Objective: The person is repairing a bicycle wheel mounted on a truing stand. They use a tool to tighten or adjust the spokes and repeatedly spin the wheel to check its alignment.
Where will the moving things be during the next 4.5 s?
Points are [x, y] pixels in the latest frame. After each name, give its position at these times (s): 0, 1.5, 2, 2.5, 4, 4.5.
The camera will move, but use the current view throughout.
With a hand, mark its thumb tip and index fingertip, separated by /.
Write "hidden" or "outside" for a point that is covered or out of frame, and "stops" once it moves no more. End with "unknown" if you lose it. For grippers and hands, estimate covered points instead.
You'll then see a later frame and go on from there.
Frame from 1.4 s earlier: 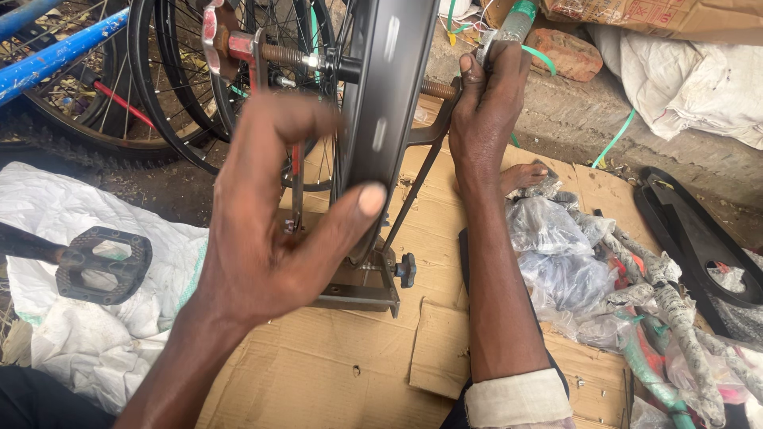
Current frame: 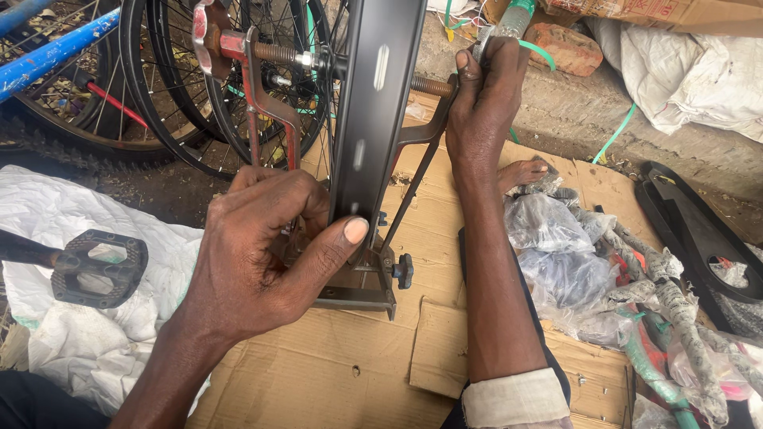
black bicycle wheel with wide tireless rim: [372, 105] [389, 163] [389, 163] [393, 115] [411, 92] [407, 88]
round silver spoke wrench: [484, 42] hidden hidden hidden [493, 33] [495, 31]

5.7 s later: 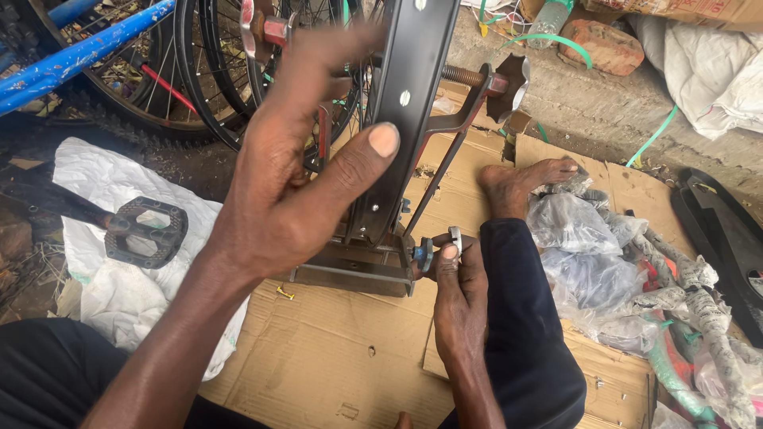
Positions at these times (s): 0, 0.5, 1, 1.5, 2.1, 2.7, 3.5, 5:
black bicycle wheel with wide tireless rim: [403, 101] [400, 108] [400, 105] [399, 106] [399, 104] [401, 100] [405, 94] [427, 126]
round silver spoke wrench: [455, 242] [458, 241] [451, 243] [446, 249] [446, 248] [458, 238] [442, 198] hidden
left hand: [379, 159]/[372, 97] [301, 176]/[330, 211] [379, 213]/[352, 204] [377, 210]/[352, 216] [370, 211]/[348, 227] [370, 207]/[365, 187] [368, 223]/[367, 196] [411, 57]/[406, 7]
right hand: [448, 245]/[431, 250] [450, 245]/[438, 250] [442, 249]/[429, 256] [438, 252]/[425, 258] [437, 251]/[424, 259] [449, 249]/[438, 250] [426, 219]/[454, 178] [419, 62]/[426, 25]

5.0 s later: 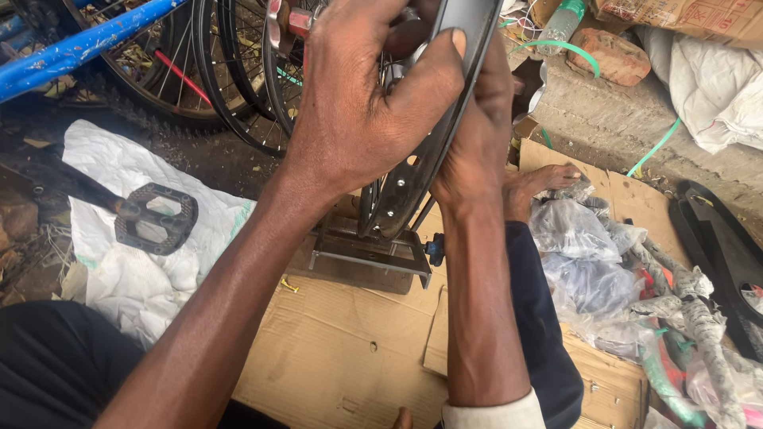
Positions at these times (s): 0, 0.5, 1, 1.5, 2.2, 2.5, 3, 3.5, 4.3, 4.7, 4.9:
black bicycle wheel with wide tireless rim: [435, 125] [423, 154] [431, 127] [439, 98] [449, 67] [458, 40] [449, 63] [447, 81] [431, 123] [440, 97] [444, 91]
round silver spoke wrench: hidden hidden hidden [424, 46] [415, 72] [412, 80] [408, 93] [416, 78] [427, 46] [433, 26] [438, 25]
left hand: [444, 50]/outside [446, 67]/[429, 61] unknown
right hand: [443, 58]/[452, 21] [456, 57]/[475, 59] [478, 99]/[482, 93] [431, 73]/[460, 27] [449, 88]/[456, 53] [444, 82]/[463, 60] [451, 87]/[438, 71] [414, 81]/[459, 70] [431, 102]/[457, 97] [425, 56]/[443, 5] [425, 62]/outside

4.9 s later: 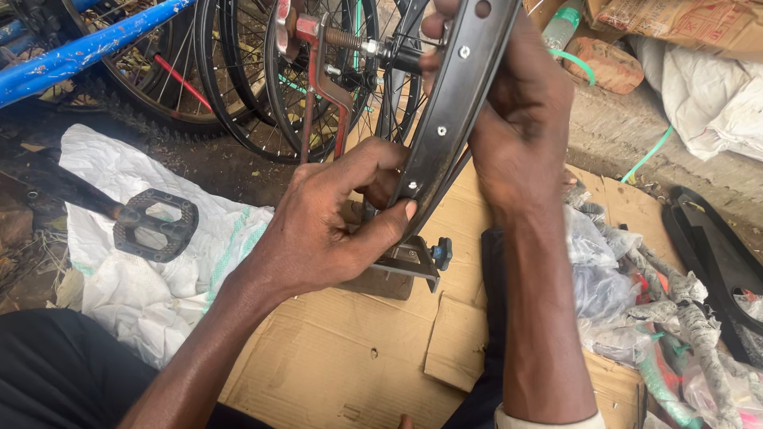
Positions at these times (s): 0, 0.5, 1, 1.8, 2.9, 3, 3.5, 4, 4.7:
black bicycle wheel with wide tireless rim: [451, 101] [455, 105] [460, 77] [464, 62] [465, 95] [459, 104] [446, 121] [439, 120] [450, 113]
round silver spoke wrench: [446, 36] [494, 109] [485, 123] [471, 144] [433, 55] hidden hidden hidden hidden
left hand: [400, 210]/[407, 186] [439, 151]/[441, 66] [446, 104]/[446, 20] [412, 197]/[419, 118] [453, 71]/[445, 16] [435, 67]/[454, 34] [431, 56]/[458, 116] [420, 63]/[457, 95] [434, 45]/[468, 92]
right hand: [433, 72]/[452, 4] [465, 126]/[512, 93] [447, 136]/[494, 95] [445, 170]/[485, 115] [450, 71]/[467, 55] [450, 73]/[468, 59] [421, 120]/[457, 73] [434, 117]/[451, 60] [433, 106]/[479, 59]

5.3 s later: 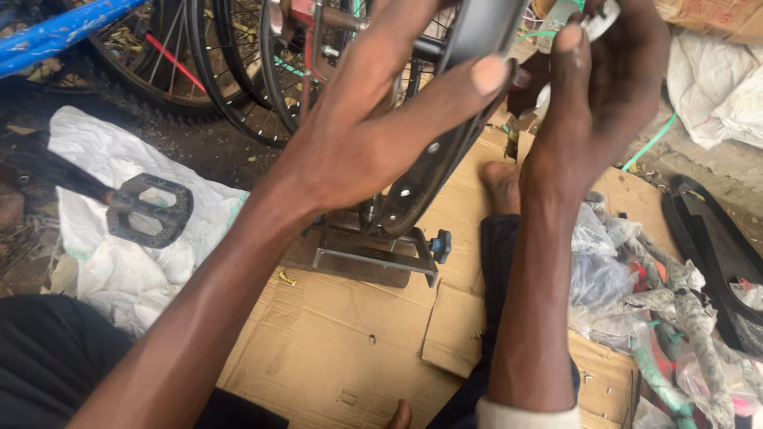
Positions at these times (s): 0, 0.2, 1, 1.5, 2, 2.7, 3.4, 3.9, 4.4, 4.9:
black bicycle wheel with wide tireless rim: [459, 83] [444, 102] [442, 105] [441, 107] [439, 108] [448, 101] [440, 81] [438, 83] [445, 85] [454, 79]
round silver spoke wrench: [600, 20] [586, 20] [548, 18] [549, 21] [547, 22] [544, 17] [565, 18] [450, 173] [434, 112] [416, 40]
left hand: [469, 97]/outside [410, 151]/[421, 124] [397, 165]/[374, 171] [413, 182]/[381, 183] [415, 196]/[387, 207] [410, 164]/[392, 170] [394, 191]/[379, 211] [392, 191]/[380, 212] [406, 192]/[398, 181] [448, 65]/outside
right hand: [564, 37]/[601, 5] [544, 6]/outside [538, 15]/[559, 1] [540, 18]/[559, 5] [538, 20]/[557, 7] [533, 18]/[555, 3] [532, 31]/[583, 2] [431, 197]/[460, 150] [425, 186]/[443, 137] [448, 69]/[443, 47]

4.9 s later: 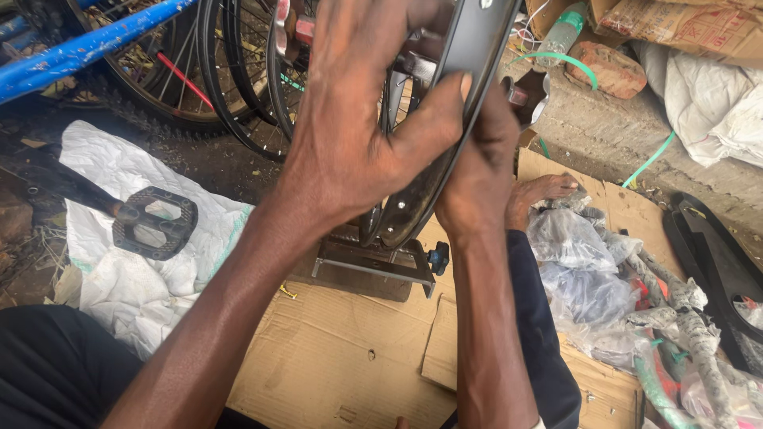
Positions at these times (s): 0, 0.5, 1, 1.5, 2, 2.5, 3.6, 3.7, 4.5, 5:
black bicycle wheel with wide tireless rim: [453, 107] [453, 116] [446, 115] [446, 118] [448, 100] [462, 85] [461, 91] [461, 94] [462, 98] [450, 101]
round silver spoke wrench: [417, 67] [423, 56] [428, 45] hidden hidden hidden hidden hidden [431, 68] [428, 77]
left hand: [447, 94]/[432, 25] [455, 60]/[451, 3] [450, 50]/[450, 7] [457, 35]/[441, 7] [443, 28]/[467, 18] [443, 45]/[460, 117] [450, 102]/[432, 85] [451, 95]/[433, 78] [449, 101]/[432, 41] [431, 38]/[470, 94]
right hand: [448, 94]/[443, 73] [458, 78]/[460, 47] [456, 79]/[484, 41] [482, 60]/[472, 40] [440, 50]/[475, 41] [425, 111]/[474, 46] [465, 89]/[475, 80] [461, 84]/[468, 68] [437, 77]/[467, 51] [455, 105]/[470, 29]

